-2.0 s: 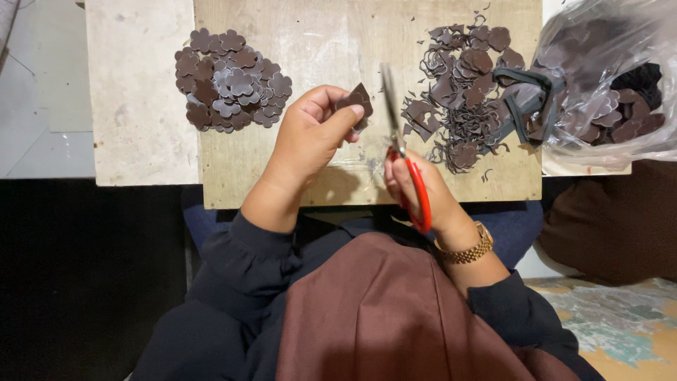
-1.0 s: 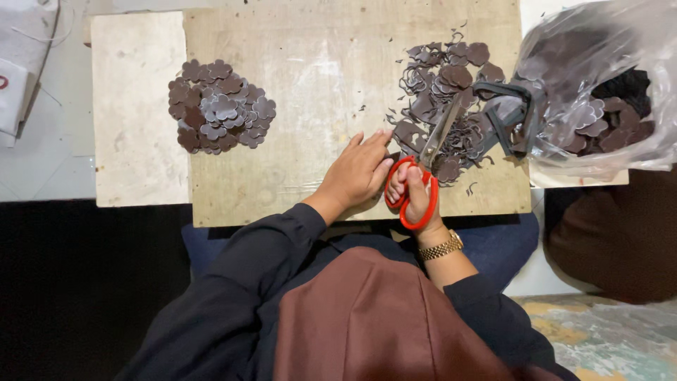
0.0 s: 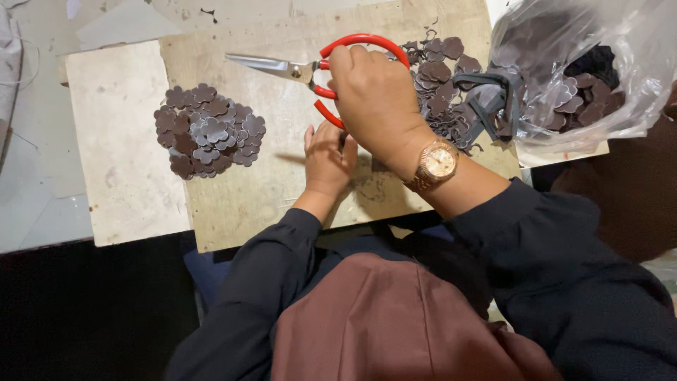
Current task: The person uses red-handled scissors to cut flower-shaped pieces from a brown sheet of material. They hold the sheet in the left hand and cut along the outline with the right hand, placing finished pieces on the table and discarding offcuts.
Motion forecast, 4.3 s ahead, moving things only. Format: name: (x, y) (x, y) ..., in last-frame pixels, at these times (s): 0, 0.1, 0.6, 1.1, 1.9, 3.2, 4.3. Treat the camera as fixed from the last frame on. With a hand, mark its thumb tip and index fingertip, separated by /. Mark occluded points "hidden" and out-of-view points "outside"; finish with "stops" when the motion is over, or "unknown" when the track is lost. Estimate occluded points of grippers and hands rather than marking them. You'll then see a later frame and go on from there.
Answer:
red-handled scissors: (304, 73) (305, 78) (326, 101) (375, 104) (361, 118) (364, 131) (367, 133)
brown flower-shaped piece: hidden hidden hidden (327, 116) (331, 120) (331, 77) (336, 78)
left hand: (351, 136)/(349, 129) (354, 134)/(350, 131) (344, 130)/(345, 121) (333, 115)/(316, 107) (335, 115)/(333, 103) (330, 90)/(314, 72) (339, 93)/(318, 75)
right hand: (341, 79)/(342, 68) (341, 81)/(340, 71) (350, 112)/(355, 95) (355, 129)/(369, 121) (352, 137)/(366, 122) (387, 183)/(342, 152) (372, 157)/(358, 164)

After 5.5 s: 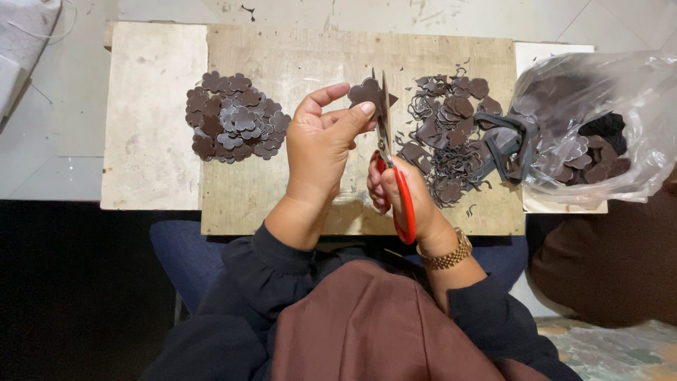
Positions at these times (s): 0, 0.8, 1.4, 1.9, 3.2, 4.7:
brown flower-shaped piece: (368, 97) (365, 101) (364, 107) (365, 111) (371, 117) (372, 119)
left hand: (366, 109)/(347, 90) (362, 111)/(333, 85) (362, 116)/(336, 91) (363, 120)/(341, 96) (369, 123)/(367, 119) (373, 125)/(364, 128)

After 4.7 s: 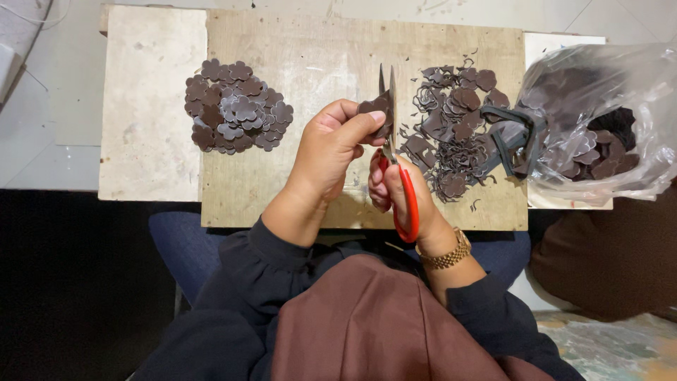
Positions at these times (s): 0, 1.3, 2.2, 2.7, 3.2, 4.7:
red-handled scissors: (389, 152) (384, 156) (380, 159) (377, 158) (377, 154) (424, 177)
brown flower-shaped piece: (377, 110) (359, 108) (350, 99) (353, 102) (352, 102) (304, 119)
left hand: (377, 116)/(368, 120) (358, 110)/(355, 103) (352, 105)/(349, 96) (358, 107)/(348, 93) (357, 106)/(348, 96) (300, 112)/(302, 109)
right hand: (394, 165)/(377, 180) (394, 172)/(381, 189) (382, 176)/(377, 191) (383, 169)/(373, 192) (382, 168)/(372, 189) (434, 191)/(402, 199)

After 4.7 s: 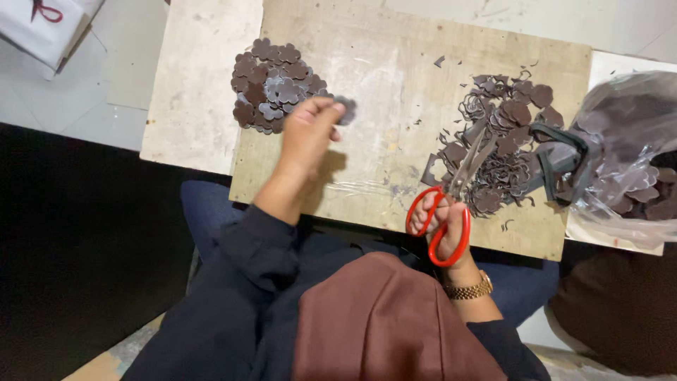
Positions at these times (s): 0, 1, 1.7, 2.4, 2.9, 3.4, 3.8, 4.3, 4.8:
red-handled scissors: (455, 188) (415, 192) (413, 191) (415, 191) (417, 186) (416, 194) stops
brown flower-shaped piece: (342, 110) (405, 141) (404, 139) (405, 139) (408, 136) (411, 136) (412, 145) (412, 143) (416, 147)
left hand: (339, 103)/(341, 100) (403, 152)/(395, 117) (402, 150)/(384, 117) (401, 150)/(383, 119) (403, 148)/(400, 138) (398, 144)/(390, 126) (399, 150)/(378, 128) (400, 152)/(383, 128) (400, 154)/(380, 135)
right hand: (464, 205)/(428, 208) (429, 221)/(395, 219) (426, 222)/(395, 222) (426, 218)/(401, 224) (423, 209)/(405, 220) (432, 219)/(396, 222) (433, 225)/(401, 229) (430, 220)/(403, 229) (431, 228)/(399, 227)

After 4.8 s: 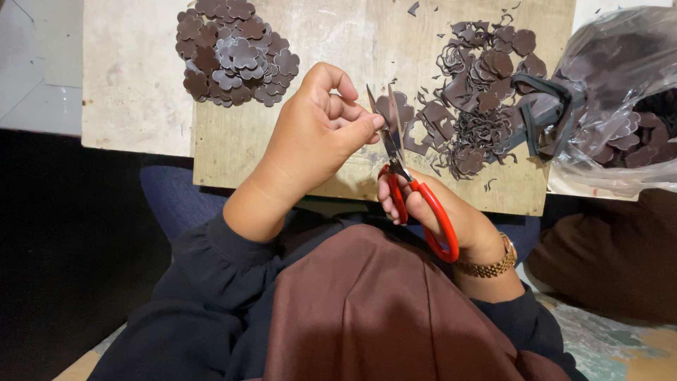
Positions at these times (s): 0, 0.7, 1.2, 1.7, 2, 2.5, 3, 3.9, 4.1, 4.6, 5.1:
red-handled scissors: (397, 164) (395, 164) (396, 163) (395, 161) (396, 160) (400, 159) (487, 108) (468, 107) (455, 118) (457, 162) (511, 158)
brown flower-shaped piece: (394, 110) (394, 111) (394, 109) (394, 107) (394, 104) (376, 76) (409, 106) (402, 103) (374, 93) hidden hidden
left hand: (376, 119)/(354, 99) (377, 119)/(351, 103) (377, 118)/(348, 105) (375, 114)/(346, 104) (376, 111)/(347, 101) (364, 93)/(359, 61) (392, 118)/(382, 115) (383, 120)/(375, 119) (363, 107)/(352, 104) (292, 99)/(220, 60) (363, 97)/(330, 46)
right hand: (414, 197)/(381, 197) (413, 196)/(383, 198) (414, 187)/(389, 201) (412, 184)/(391, 198) (409, 184)/(391, 194) (393, 191)/(387, 185) (410, 130)/(434, 117) (415, 133)/(436, 122) (423, 141)/(438, 134) (431, 177)/(441, 177) (488, 165)/(481, 174)

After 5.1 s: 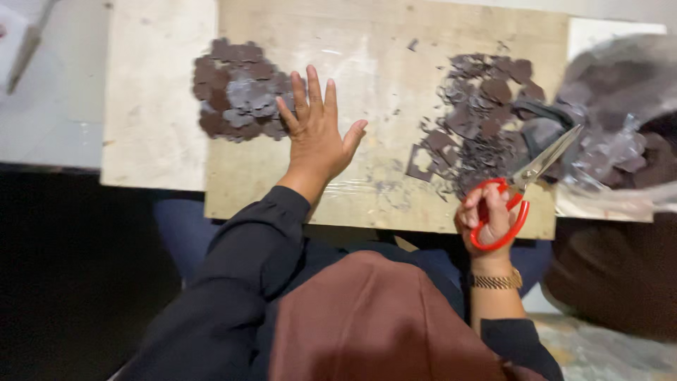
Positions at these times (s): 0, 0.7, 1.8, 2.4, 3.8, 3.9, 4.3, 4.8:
red-handled scissors: (517, 182) (534, 176) stops
rough-cut brown sheet piece: (437, 141) (433, 142) (430, 140) hidden (440, 140) (441, 140) (427, 126) (428, 151)
left hand: (367, 127)/(334, 81) (433, 155)/(427, 129) (411, 153)/(413, 151) (453, 176)/(436, 123) (446, 154)/(437, 122) (446, 158)/(441, 126) (436, 138)/(424, 126) (427, 149)/(423, 143)
right hand: (495, 189)/(489, 198) (502, 180)/(492, 185) stops

